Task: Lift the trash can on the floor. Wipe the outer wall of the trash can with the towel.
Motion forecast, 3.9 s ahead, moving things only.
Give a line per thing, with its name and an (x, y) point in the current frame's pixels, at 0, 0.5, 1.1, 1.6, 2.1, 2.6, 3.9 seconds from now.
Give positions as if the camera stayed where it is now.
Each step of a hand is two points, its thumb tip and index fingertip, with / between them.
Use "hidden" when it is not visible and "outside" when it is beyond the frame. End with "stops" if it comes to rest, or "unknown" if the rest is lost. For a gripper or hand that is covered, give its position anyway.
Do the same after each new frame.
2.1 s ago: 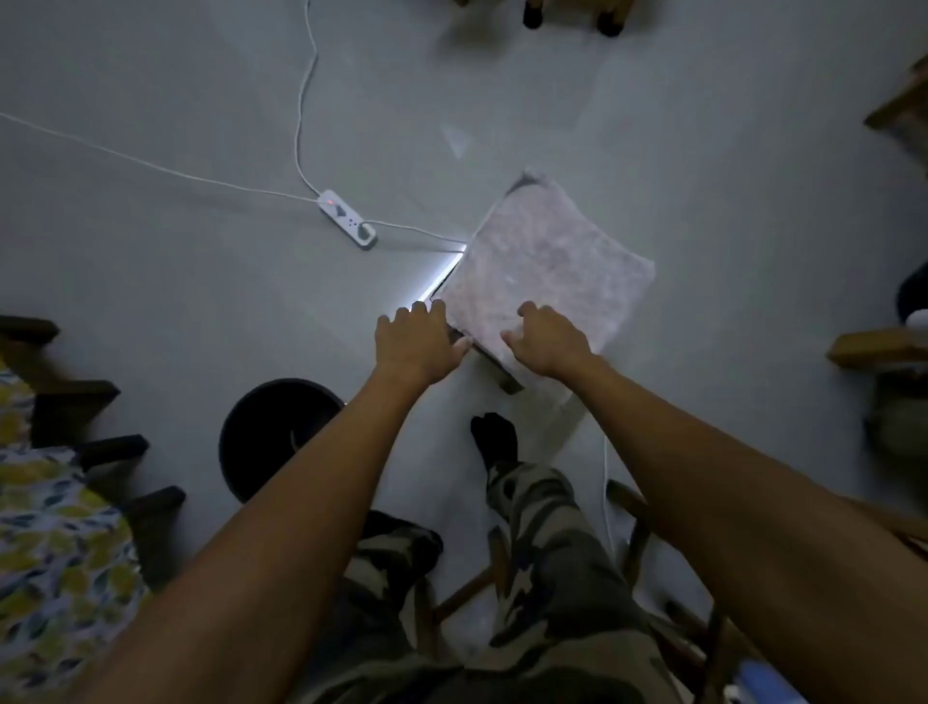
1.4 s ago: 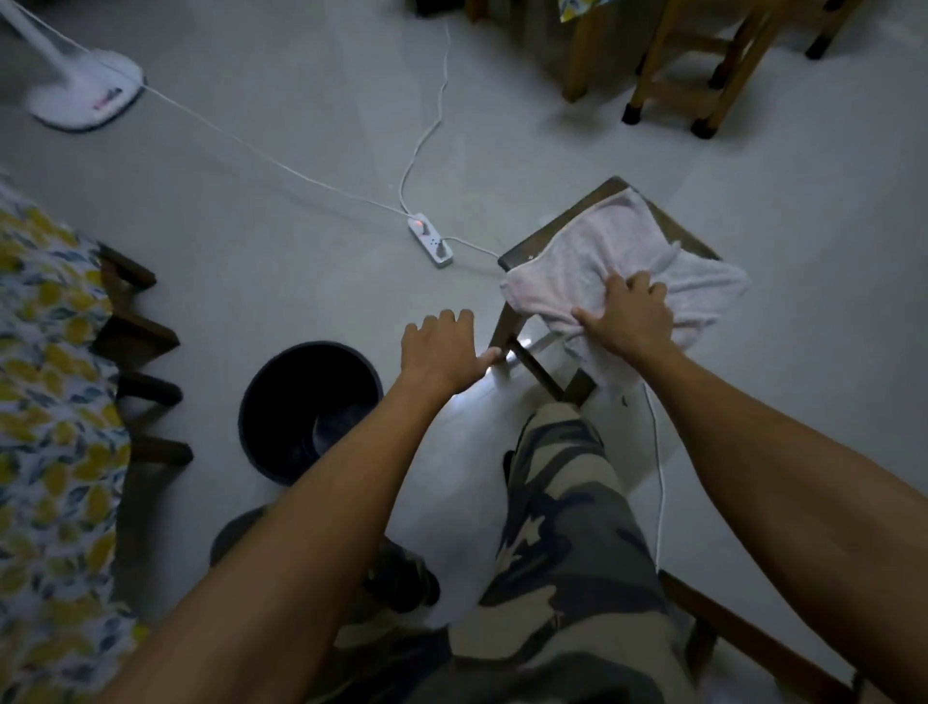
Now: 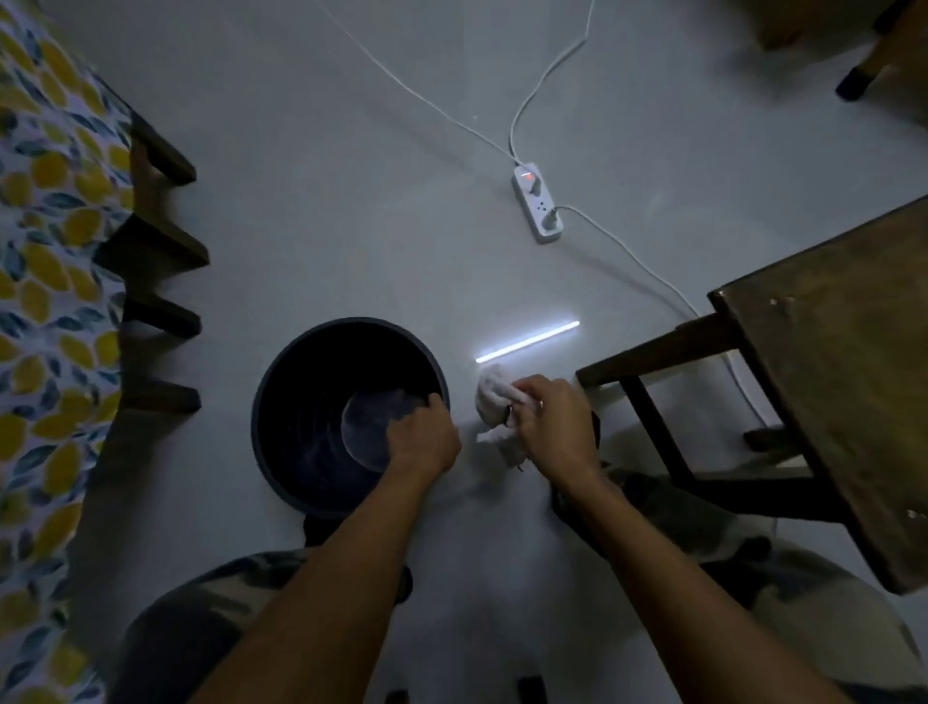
pale pink towel: (500, 411) (499, 408) (490, 419) (388, 396) (409, 386) (434, 380) (447, 376)
black plastic trash can: (351, 417) (367, 393) (420, 424) (413, 406) stops
left hand: (452, 424)/(433, 411) (352, 376)/(351, 375) (355, 401)/(340, 389) (391, 456)/(340, 360) (392, 450)/(343, 359) (394, 455)/(341, 360) (402, 455)/(346, 358)
right hand: (519, 397)/(512, 389) (527, 381)/(517, 367) (523, 399)/(514, 386) (397, 412)/(392, 395) (364, 406)/(359, 373) (411, 411)/(419, 374) (442, 395)/(451, 365)

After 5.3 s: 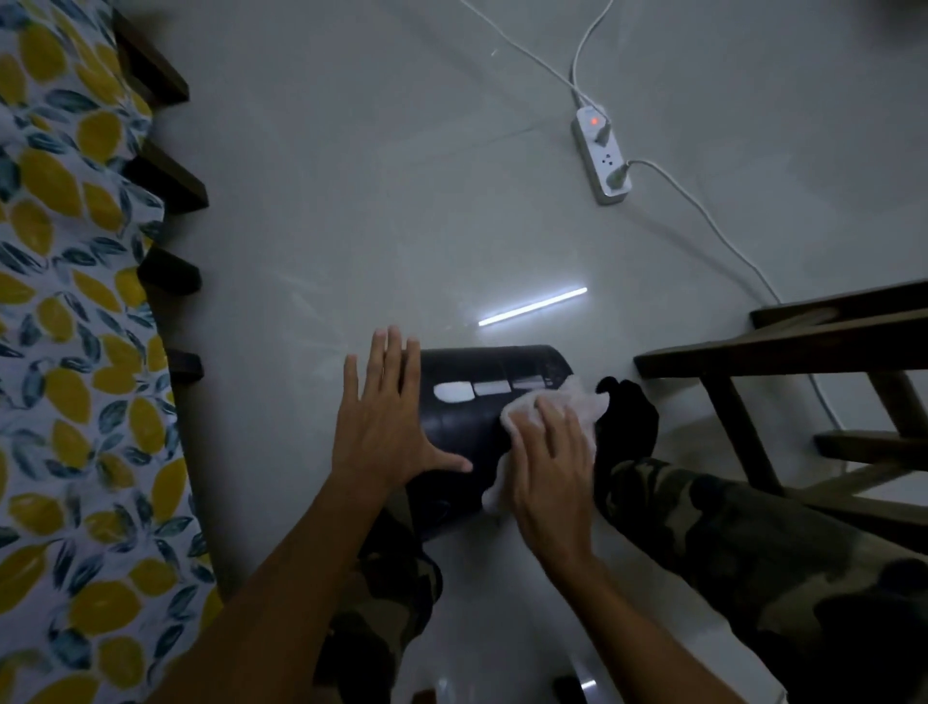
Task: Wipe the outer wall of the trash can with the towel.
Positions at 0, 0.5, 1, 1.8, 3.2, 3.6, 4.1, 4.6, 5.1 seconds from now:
pale pink towel: (551, 424) (497, 436) (507, 428) (504, 431) (522, 368) (521, 388) (522, 413) (536, 451) (559, 407)
black plastic trash can: (476, 428) (470, 438) (471, 440) (466, 449) (450, 366) (455, 400) (478, 474) (491, 487) (487, 462)
left hand: (478, 465)/(407, 339) (470, 458)/(406, 380) (481, 467)/(398, 376) (488, 490)/(407, 381) (450, 423)/(401, 361) (477, 424)/(410, 336) (483, 477)/(397, 378) (506, 542)/(424, 427) (501, 521)/(437, 396)
right hand: (518, 446)/(517, 420) (436, 394)/(434, 360) (468, 460)/(474, 416) (479, 362)/(465, 361) (548, 328)/(547, 320) (524, 381)/(528, 345) (532, 379)/(532, 345) (462, 462)/(457, 424) (533, 417)/(535, 390)

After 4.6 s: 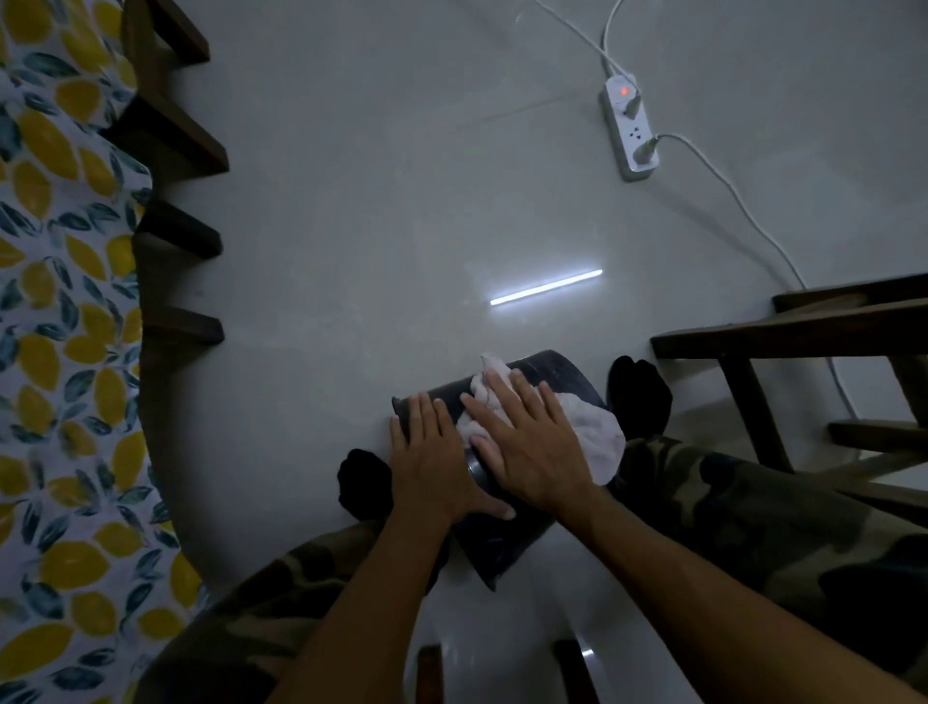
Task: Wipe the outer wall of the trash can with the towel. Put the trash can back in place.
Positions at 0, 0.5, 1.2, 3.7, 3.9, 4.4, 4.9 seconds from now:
pale pink towel: (551, 424) (576, 382) (543, 386) (578, 404) (584, 422) (611, 479) hidden
black plastic trash can: (505, 457) (501, 433) (485, 393) (460, 330) stops
left hand: (517, 509)/(441, 396) (514, 489)/(455, 366) (487, 471)/(451, 340) (544, 422)/(567, 391) (549, 428)/(569, 399) (590, 450)/(580, 386) unknown
right hand: (477, 431)/(473, 394) (549, 390)/(552, 364) (524, 322)/(526, 306) (585, 383)/(578, 373) (612, 391)/(603, 377) (682, 447)/(648, 383) unknown

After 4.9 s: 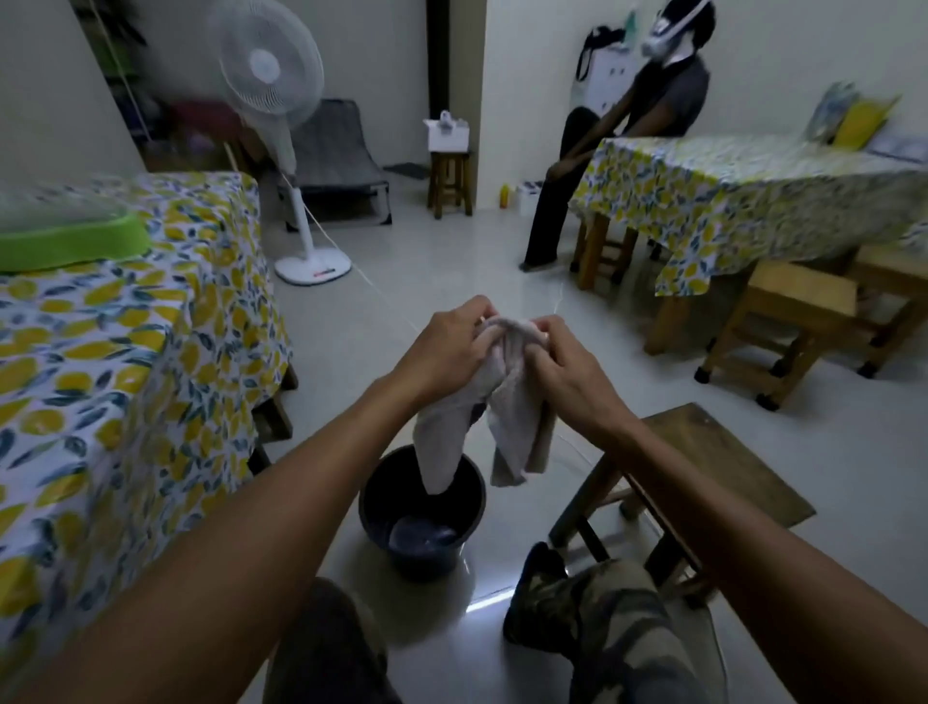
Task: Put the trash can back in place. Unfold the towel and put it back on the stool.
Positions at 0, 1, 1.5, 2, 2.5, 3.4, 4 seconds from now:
pale pink towel: (490, 399) (635, 376) (732, 413) (677, 406) (706, 437) (679, 440) (698, 484)
left hand: (497, 324)/(493, 328) (622, 352)/(608, 255) (692, 346)/(696, 313) (643, 377)/(644, 359) (605, 308)/(613, 313) (632, 310)/(629, 318) (707, 402)/(711, 386)
right hand: (528, 340)/(519, 335) (721, 232)/(700, 253) (667, 278)/(668, 242) (712, 302)/(701, 273) (761, 357)/(769, 377) (799, 435)/(773, 438) (829, 486)/(816, 485)

